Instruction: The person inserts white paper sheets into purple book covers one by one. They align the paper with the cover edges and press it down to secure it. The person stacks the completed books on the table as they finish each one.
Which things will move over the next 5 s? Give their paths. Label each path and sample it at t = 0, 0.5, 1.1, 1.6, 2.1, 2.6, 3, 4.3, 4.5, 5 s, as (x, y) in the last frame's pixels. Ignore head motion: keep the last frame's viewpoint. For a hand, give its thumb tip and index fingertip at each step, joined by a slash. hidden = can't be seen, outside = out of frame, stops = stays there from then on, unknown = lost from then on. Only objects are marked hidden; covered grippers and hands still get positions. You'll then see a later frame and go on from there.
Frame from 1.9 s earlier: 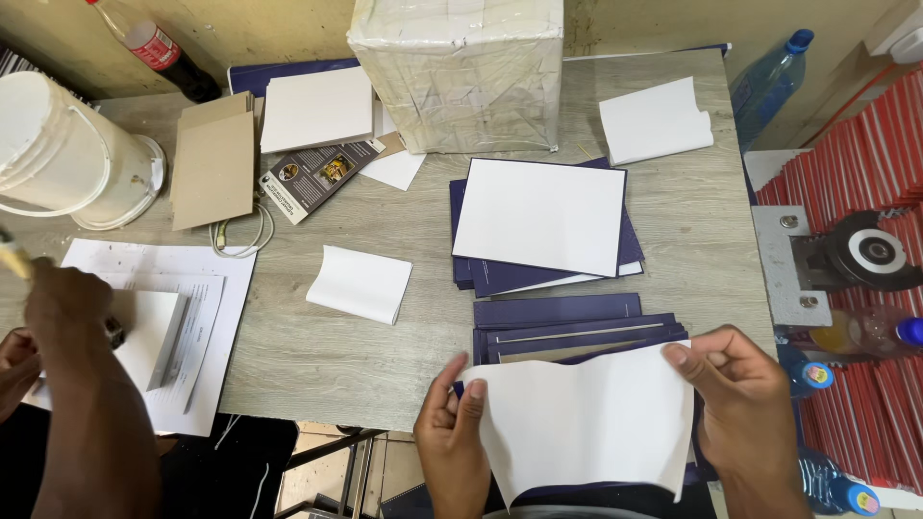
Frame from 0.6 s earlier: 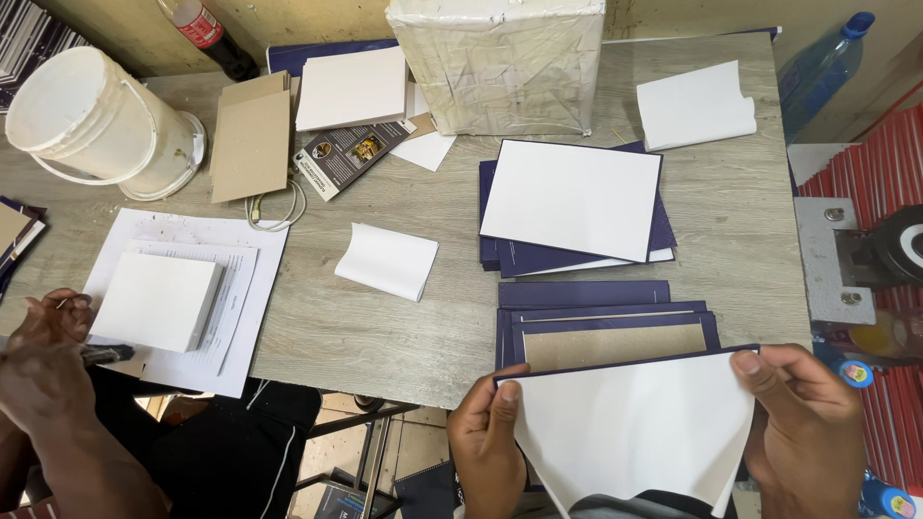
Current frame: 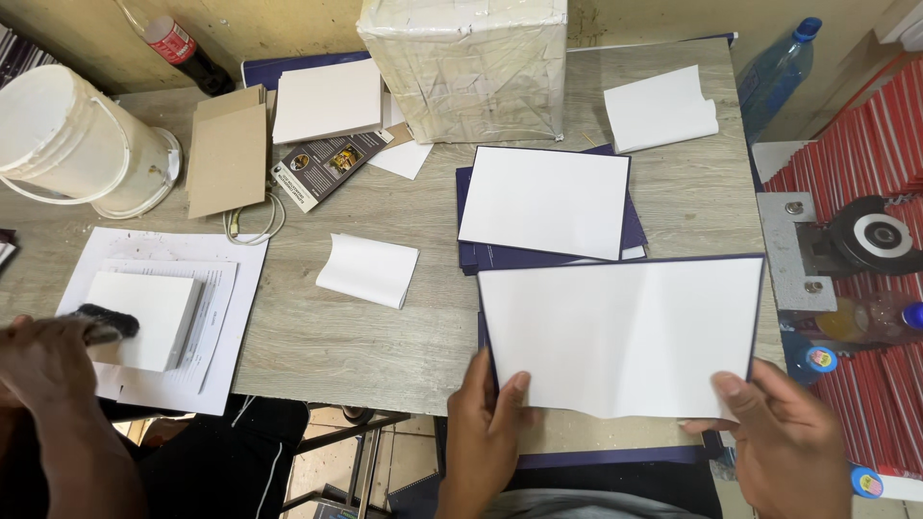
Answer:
white paper sheet: (620, 339) (601, 361) (613, 366) (587, 363) (587, 363) (587, 363) (587, 363) hidden hidden hidden
purple book cover: (620, 262) (604, 285) (633, 290) (563, 284) (563, 284) (563, 284) (563, 284) (549, 193) (550, 197) (548, 187)
stack of purple book covers: (548, 216) (548, 216) (548, 216) (548, 216) (548, 216) (548, 216) (548, 216) (548, 216) (548, 216) (549, 159)
crumpled white cloth: hidden (743, 367) (713, 338) (660, 354) (647, 340) (635, 327) (626, 318) (681, 295) stops
left hand: (524, 379)/(527, 357) (498, 408)/(503, 364) (633, 370)/(606, 304) (524, 322)/(474, 292) (509, 322)/(495, 305) (505, 309)/(505, 319) (504, 312)/(507, 334) (491, 171)/(470, 204) (494, 170)/(475, 202) (495, 194)/(458, 131)
right hand: (726, 381)/(707, 368) (708, 424)/(720, 374) (741, 338)/(752, 334) (665, 346)/(693, 366) (596, 305)/(592, 311) (508, 426)/(517, 434) (629, 329)/(630, 302) (588, 210)/(598, 227) (594, 215)/(593, 226) (598, 217)/(603, 184)

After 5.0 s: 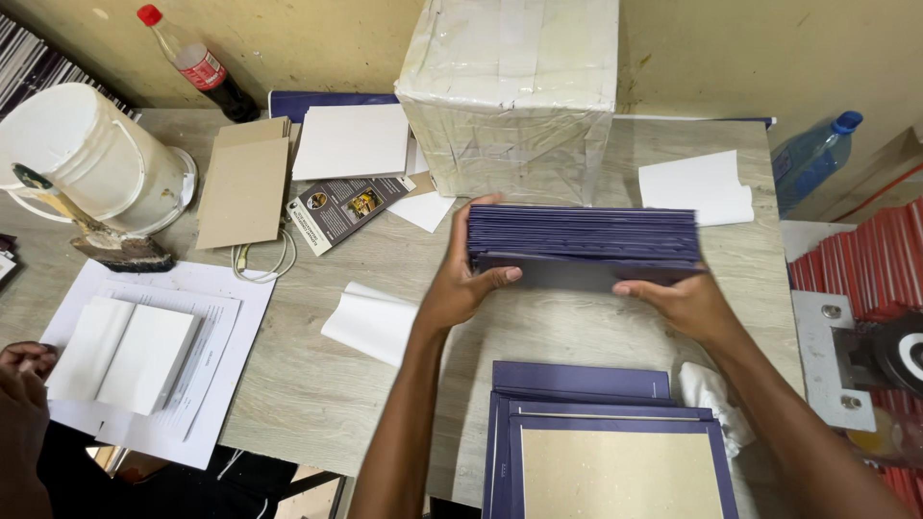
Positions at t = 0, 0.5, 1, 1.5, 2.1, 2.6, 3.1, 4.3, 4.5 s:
purple book cover: (581, 275) (580, 279) (593, 287) (574, 302) (566, 299) (559, 283) stops
stack of purple book covers: (583, 242) (582, 247) (586, 260) (574, 272) (568, 272) (560, 287) stops
white paper sheet: (371, 323) (371, 323) (371, 323) (371, 323) (371, 323) (371, 323) (371, 323) (445, 363) outside
left hand: (524, 277)/(490, 205) (538, 292)/(492, 228) (577, 305)/(570, 237) (560, 310)/(563, 256) (545, 312)/(529, 255) (579, 275)/(553, 216) (575, 272)/(554, 228) (416, 368)/(429, 364) outside
right hand: (626, 302)/(634, 267) (605, 324)/(628, 284) (605, 328)/(627, 190) (595, 315)/(602, 257) (604, 315)/(606, 259) (578, 291)/(564, 243) (564, 282)/(586, 230) (660, 431)/(650, 402) outside/(563, 502)

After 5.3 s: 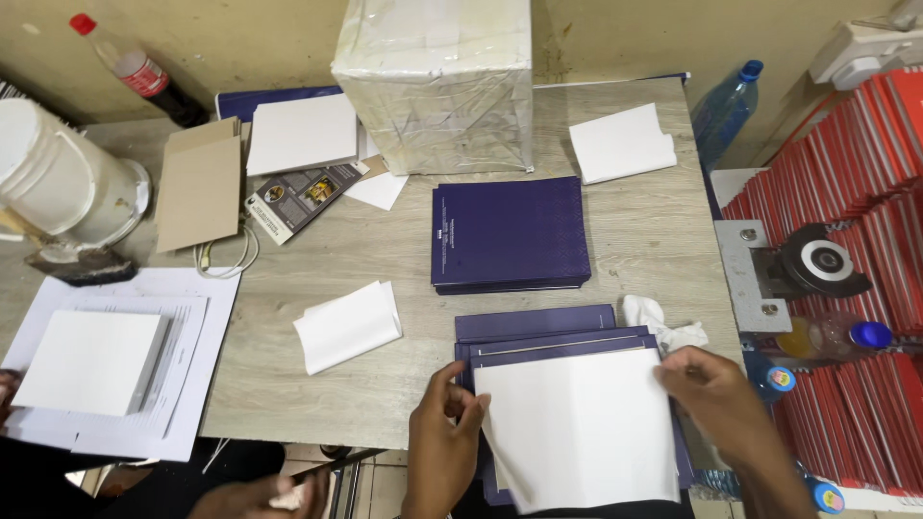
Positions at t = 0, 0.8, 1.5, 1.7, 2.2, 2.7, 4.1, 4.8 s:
white paper sheet: (580, 428) (578, 439) (580, 452) (578, 453) (578, 454) (586, 455) (539, 392) (563, 385)
purple book cover: (565, 355) (572, 369) (572, 383) (573, 383) (573, 384) (580, 385) (522, 324) (549, 319)
left hand: (484, 405)/(466, 371) (481, 412)/(468, 379) (471, 421)/(478, 446) (467, 423)/(476, 447) (463, 422)/(473, 457) (472, 426)/(477, 395) (431, 368)/(444, 372) (465, 410)/(433, 371)
right hand: (660, 377)/(666, 396) (676, 378)/(675, 402) (682, 383)/(677, 410) (683, 384)/(676, 412) (685, 385)/(676, 410) (691, 381)/(685, 420) (647, 427)/(651, 481) (719, 398)/(713, 393)

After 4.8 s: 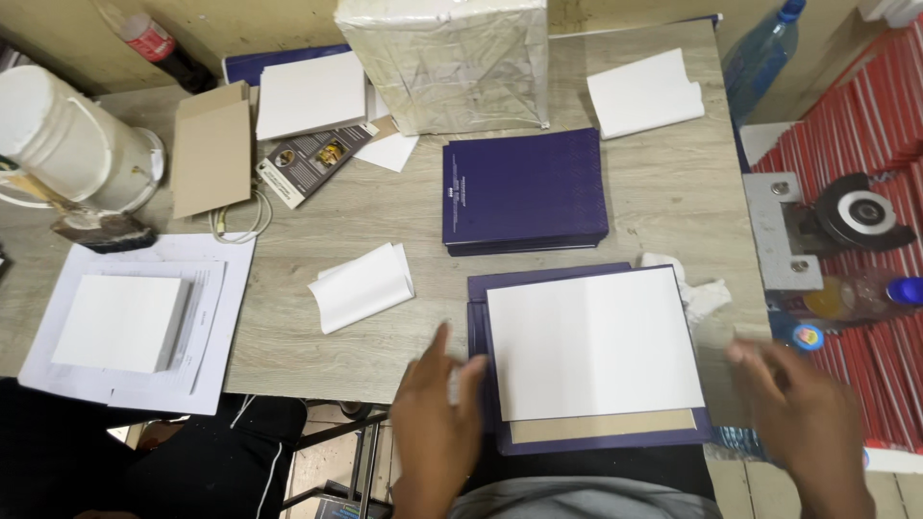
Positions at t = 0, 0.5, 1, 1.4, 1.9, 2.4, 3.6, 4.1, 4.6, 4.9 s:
crumpled white cloth: (689, 290) (676, 307) (664, 367) (672, 326) (600, 261) (691, 337) (695, 292) stops
white paper sheet: (362, 287) (362, 287) (362, 287) (362, 287) (362, 287) (362, 287) (369, 284) (488, 436) (541, 448) (583, 418)
left hand: (480, 368)/(447, 331) (648, 345)/(616, 278) (600, 325)/(549, 268) (503, 308)/(490, 276) (495, 306)/(507, 290) (494, 305)/(505, 289) (363, 269)/(374, 268) (488, 390)/(493, 395) (434, 422)/(434, 412) (458, 376)/(457, 389)
right hand: (743, 359)/(736, 356) (652, 350)/(673, 373) (642, 420)/(652, 416) (622, 351)/(635, 355) (568, 303)/(584, 323) (689, 301)/(681, 314) (619, 214)/(644, 240) (514, 411)/(517, 404) (676, 485)/(663, 462) (714, 417)/(725, 427)

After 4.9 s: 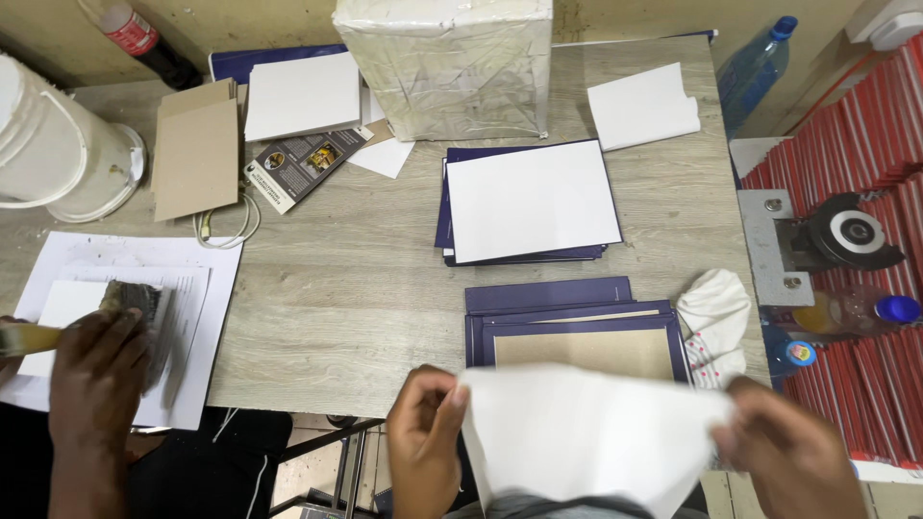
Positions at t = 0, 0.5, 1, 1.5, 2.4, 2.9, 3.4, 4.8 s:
crumpled white cloth: (714, 324) (714, 324) (714, 324) (714, 324) (714, 324) (714, 324) (714, 324) (651, 309)
white paper sheet: (588, 437) (589, 396) (601, 417) (607, 423) (602, 426) (595, 423) (592, 333) (579, 362)
purple book cover: (583, 353) (583, 353) (605, 336) (613, 354) (596, 359) (592, 364) (599, 260) (574, 294)
left hand: (464, 396)/(462, 409) (500, 368)/(470, 338) (503, 367)/(488, 365) (503, 384)/(511, 379) (491, 387)/(509, 394) (480, 382)/(496, 414) (499, 382)/(503, 408) (669, 438)/(632, 358)
right hand: (719, 436)/(729, 446) (672, 363)/(678, 347) (694, 369)/(711, 353) (713, 361)/(714, 360) (715, 364)/(715, 363) (702, 354)/(690, 371) (705, 378)/(674, 377) (655, 299)/(671, 325)

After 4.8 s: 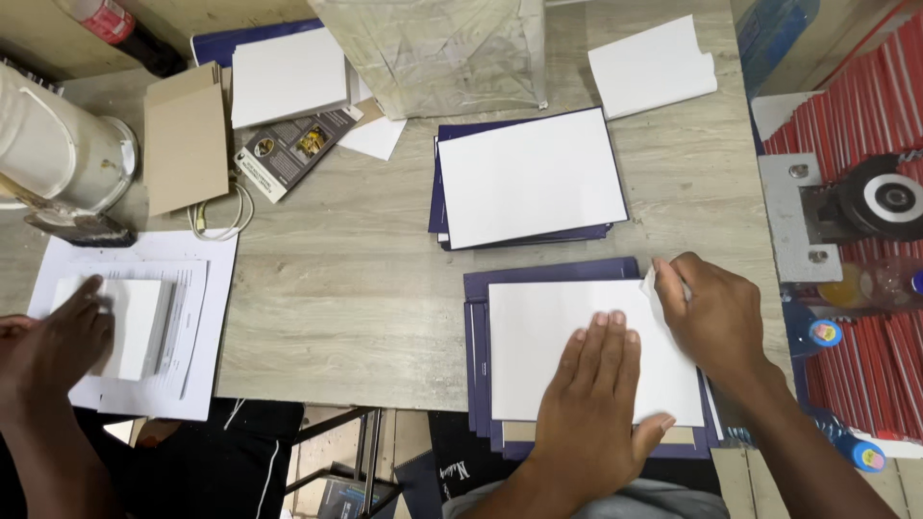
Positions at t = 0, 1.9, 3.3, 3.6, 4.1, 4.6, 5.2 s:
crumpled white cloth: (656, 288) (592, 322) (716, 353) (716, 353) (716, 353) (716, 353) hidden
white paper sheet: (577, 350) (577, 350) (564, 216) hidden hidden hidden hidden
purple book cover: (565, 281) (565, 281) (567, 222) (527, 173) (521, 187) stops
white paper sheet: hidden (323, 294) (323, 294) (323, 294) (344, 289) (319, 473) (585, 400)
left hand: (674, 425)/(635, 341) (527, 297)/(478, 270) (425, 228)/(444, 224) (358, 241)/(349, 217) (351, 267)/(351, 264) (373, 366)/(390, 368) (490, 347)/(484, 362)
right hand: (663, 276)/(680, 303) (578, 367)/(588, 342) (710, 235)/(690, 236) (620, 235)/(610, 211) (598, 288)/(587, 273) (509, 371)/(493, 343) (688, 328)/(698, 346)

